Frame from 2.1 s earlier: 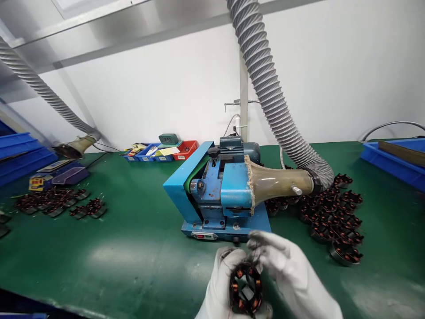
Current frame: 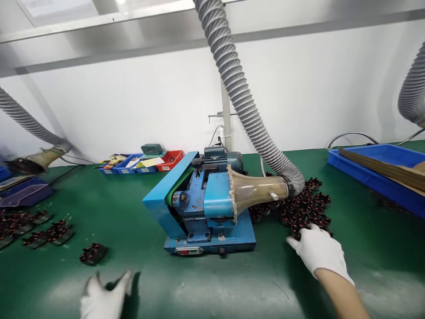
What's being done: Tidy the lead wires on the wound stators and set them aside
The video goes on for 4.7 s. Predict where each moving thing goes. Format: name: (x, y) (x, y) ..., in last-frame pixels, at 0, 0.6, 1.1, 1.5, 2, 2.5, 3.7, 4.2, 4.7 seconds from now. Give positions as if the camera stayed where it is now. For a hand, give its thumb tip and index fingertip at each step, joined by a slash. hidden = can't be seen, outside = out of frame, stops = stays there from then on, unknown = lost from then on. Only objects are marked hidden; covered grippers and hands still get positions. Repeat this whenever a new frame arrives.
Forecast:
black stator with copper windings: hidden outside (236, 315) (220, 253) (217, 228) (216, 249) (218, 290) (222, 297) (219, 242)
left hand: (136, 262)/(103, 267) (234, 293)/(250, 288) outside/(246, 274) (228, 254)/(219, 239) (225, 231)/(219, 224) (222, 244)/(218, 235) (241, 315)/(223, 262) outside/(231, 270) unknown
right hand: (291, 234)/(298, 237) outside/(243, 284) (246, 250)/(251, 263) (214, 256)/(220, 239) (212, 227)/(217, 229) (212, 242)/(219, 237) unknown

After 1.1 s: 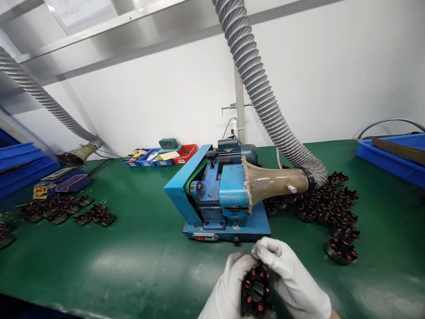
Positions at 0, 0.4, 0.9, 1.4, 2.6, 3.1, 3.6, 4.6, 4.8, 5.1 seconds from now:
black stator with copper windings: (256, 291) (241, 240) (238, 220) (240, 236) (241, 273) (245, 280) (240, 234) (231, 264) (238, 273) (245, 280)
left hand: (263, 316)/(262, 261) (243, 242)/(233, 228) (240, 221)/(234, 214) (237, 233)/(233, 224) (256, 298)/(238, 249) (262, 304)/(247, 257) unknown
right hand: (262, 238)/(267, 251) (230, 242)/(235, 227) (227, 215)/(232, 218) (228, 229)/(234, 226) unknown

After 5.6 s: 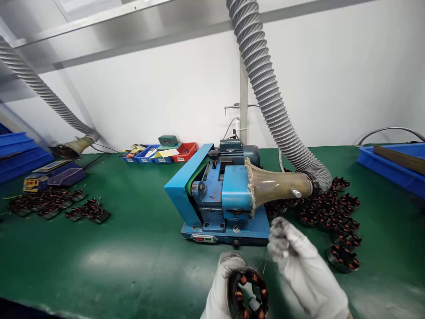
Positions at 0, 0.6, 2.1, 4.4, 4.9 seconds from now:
black stator with copper windings: (249, 294) (240, 233) (104, 219) stops
black stator with copper windings: (343, 259) (343, 259) (343, 255) (238, 268) (245, 286)
left hand: (257, 298)/(246, 266) (243, 233)/(235, 221) (154, 238)/(124, 243) (252, 283)/(239, 247) (261, 304)/(242, 249)
right hand: (279, 231)/(275, 226) (236, 227)/(237, 218) (329, 260)/(339, 259) unknown

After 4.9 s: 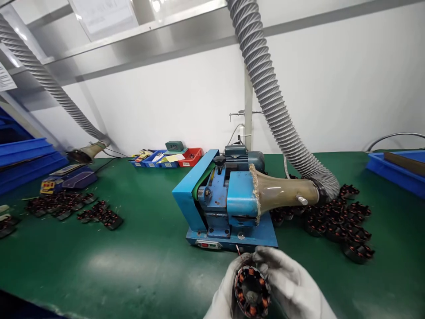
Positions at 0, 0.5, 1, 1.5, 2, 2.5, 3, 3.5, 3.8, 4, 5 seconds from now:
black stator with copper windings: (252, 292) (252, 281) (248, 237) (245, 278) (241, 285) (243, 290) (246, 301) (253, 308) (248, 294) (242, 255) (243, 280)
left hand: (267, 314)/(247, 256) (264, 299)/(249, 254) (251, 239)/(245, 225) (260, 296)/(243, 252) (265, 300)/(242, 252) (259, 316)/(240, 263) (234, 258)/(241, 282) outside/(255, 278) (263, 316)/(245, 262) (250, 264)/(239, 238) (230, 259)/(239, 252)
right hand: (271, 266)/(262, 249) (277, 238)/(272, 231) (238, 235)/(239, 224) (252, 272)/(248, 261) (257, 275)/(256, 270) (269, 306)/(251, 285) (267, 307)/(255, 303) (253, 282)/(257, 276) (281, 241)/(277, 239) (239, 257)/(243, 237) (239, 284)/(247, 265)

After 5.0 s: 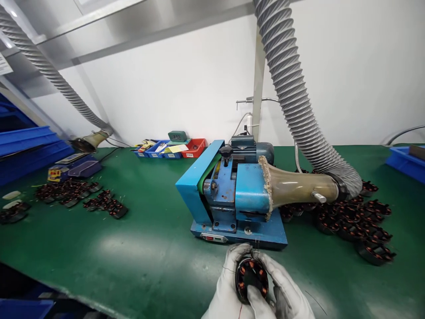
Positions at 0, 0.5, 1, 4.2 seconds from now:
black stator with copper windings: (252, 279) (184, 243) (128, 213) (128, 213)
black stator with copper windings: (286, 214) (286, 214) (303, 266) (265, 301)
right hand: (247, 284)/(255, 263) (298, 229)/(293, 210) (290, 276)/(295, 276) (318, 234)/(309, 232)

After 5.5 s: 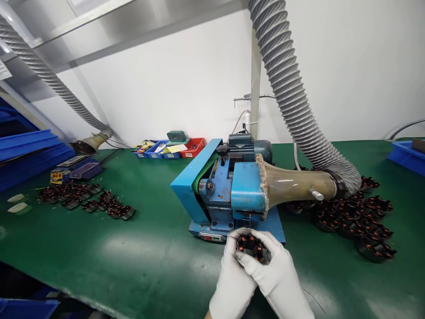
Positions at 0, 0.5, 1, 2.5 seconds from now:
black stator with copper windings: (252, 249) (253, 236) (247, 284) (257, 295)
left hand: (252, 251)/(249, 232) (254, 241)/(250, 225) (262, 303)/(254, 260) (270, 313)/(254, 257)
right hand: (240, 251)/(243, 235) (240, 237)/(240, 227) (261, 304)/(256, 269) (296, 251)/(292, 238)

